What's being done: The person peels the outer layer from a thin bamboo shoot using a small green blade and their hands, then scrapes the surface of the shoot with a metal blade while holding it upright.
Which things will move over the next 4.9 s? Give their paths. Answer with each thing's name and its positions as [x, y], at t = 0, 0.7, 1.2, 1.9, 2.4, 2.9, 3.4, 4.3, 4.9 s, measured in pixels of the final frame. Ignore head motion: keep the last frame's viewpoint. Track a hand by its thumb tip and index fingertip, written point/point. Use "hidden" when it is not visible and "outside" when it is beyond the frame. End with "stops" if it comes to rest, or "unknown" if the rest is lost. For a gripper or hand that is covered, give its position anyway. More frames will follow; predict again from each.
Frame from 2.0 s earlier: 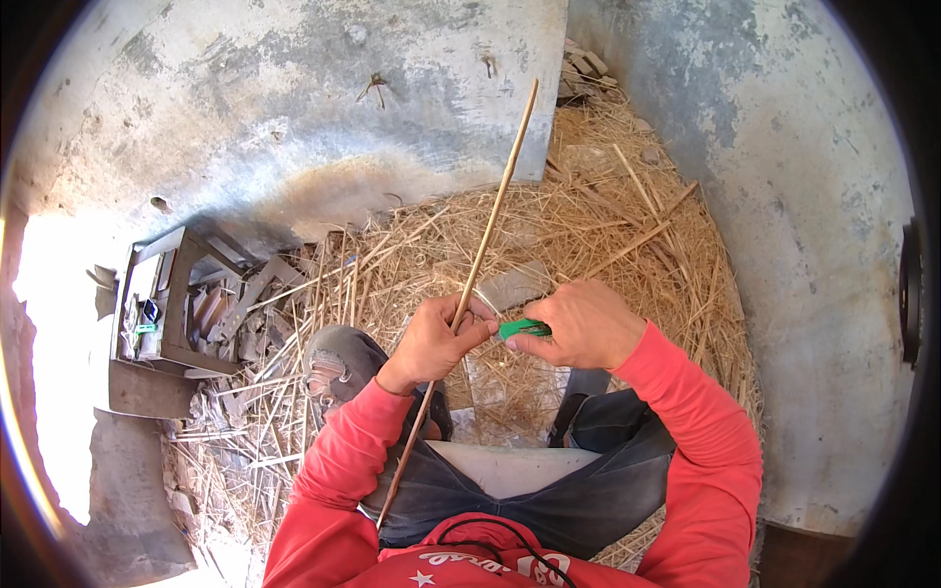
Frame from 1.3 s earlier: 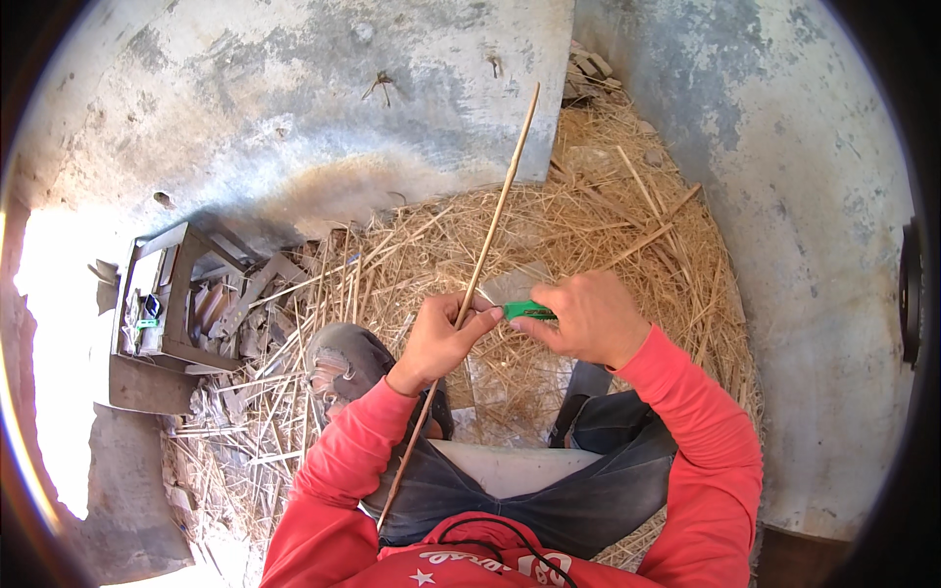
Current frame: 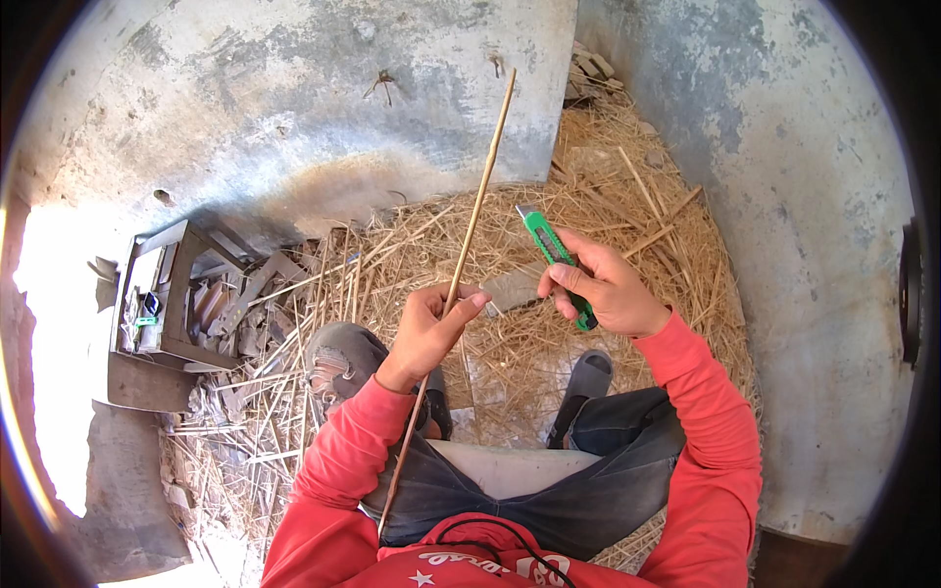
thin bamboo stick: [451, 295] [450, 295] [438, 286] [460, 304] [459, 293] [452, 288] [456, 292] [476, 314] [485, 314]
green utility knife: [560, 265] [549, 251] [527, 289] [504, 303] [513, 280] [527, 274] [528, 270] [522, 294] [602, 236]
left hand: [481, 296]/[485, 298] [480, 297]/[484, 299] [452, 277]/[468, 293] [489, 304]/[481, 316] [480, 290]/[492, 300] [465, 283]/[485, 288] [459, 279]/[484, 272] [484, 319]/[497, 324] [489, 327]/[503, 328]
right hand: [555, 264]/[536, 232] [559, 262]/[538, 228] [531, 304]/[529, 275] [511, 317]/[511, 291] [514, 294]/[519, 284] [522, 282]/[515, 298] [534, 270]/[517, 286] [512, 299]/[526, 288] [588, 240]/[595, 263]

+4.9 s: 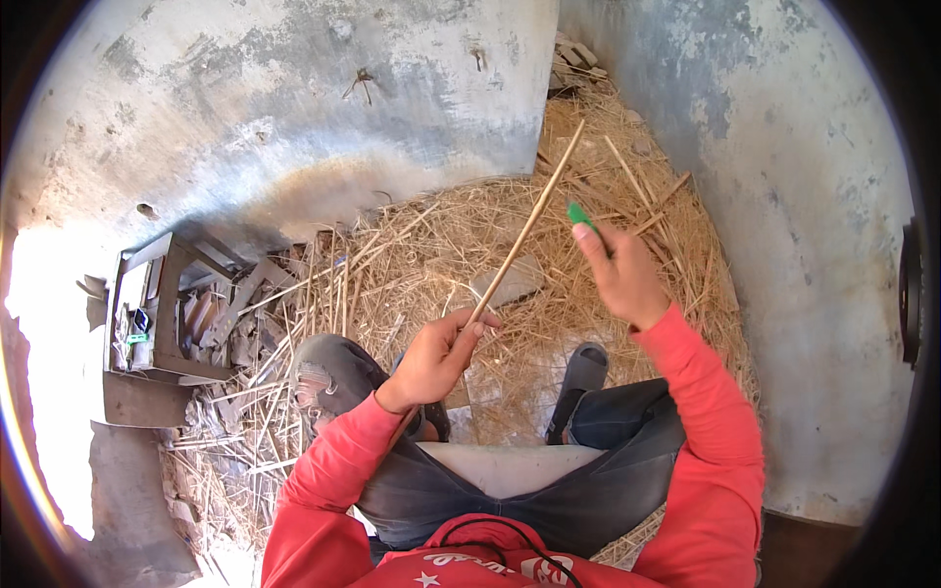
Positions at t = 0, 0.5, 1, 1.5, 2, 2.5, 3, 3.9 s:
thin bamboo stick: [475, 316] [492, 319] [491, 314] [471, 311] [448, 285] [403, 170] [456, 297] [467, 331]
green utility knife: [593, 231] [573, 236] [573, 244] [523, 291] [596, 212] [568, 233] [567, 258] [582, 248]
left hand: [479, 330]/[494, 329] [486, 321]/[516, 328] [486, 320]/[515, 321] [472, 322]/[489, 311] [444, 310]/[463, 298] [378, 234]/[392, 197] [422, 367]/[440, 337] [418, 412]/[435, 388]
right hand: [578, 236]/[586, 258] [539, 235]/[542, 253] [540, 252]/[533, 248] [508, 296]/[526, 303] [582, 204]/[598, 249] [545, 237]/[547, 261] [542, 266]/[562, 281] [564, 247]/[574, 275]

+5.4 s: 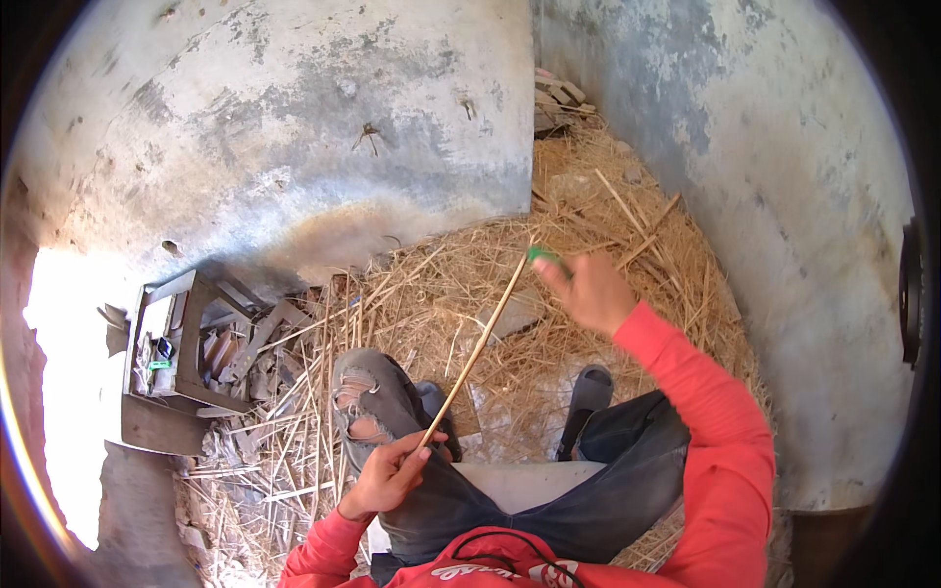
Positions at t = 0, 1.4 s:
thin bamboo stick: [468, 367] [449, 360]
left hand: [426, 450]/[441, 435] [407, 447]/[399, 422]

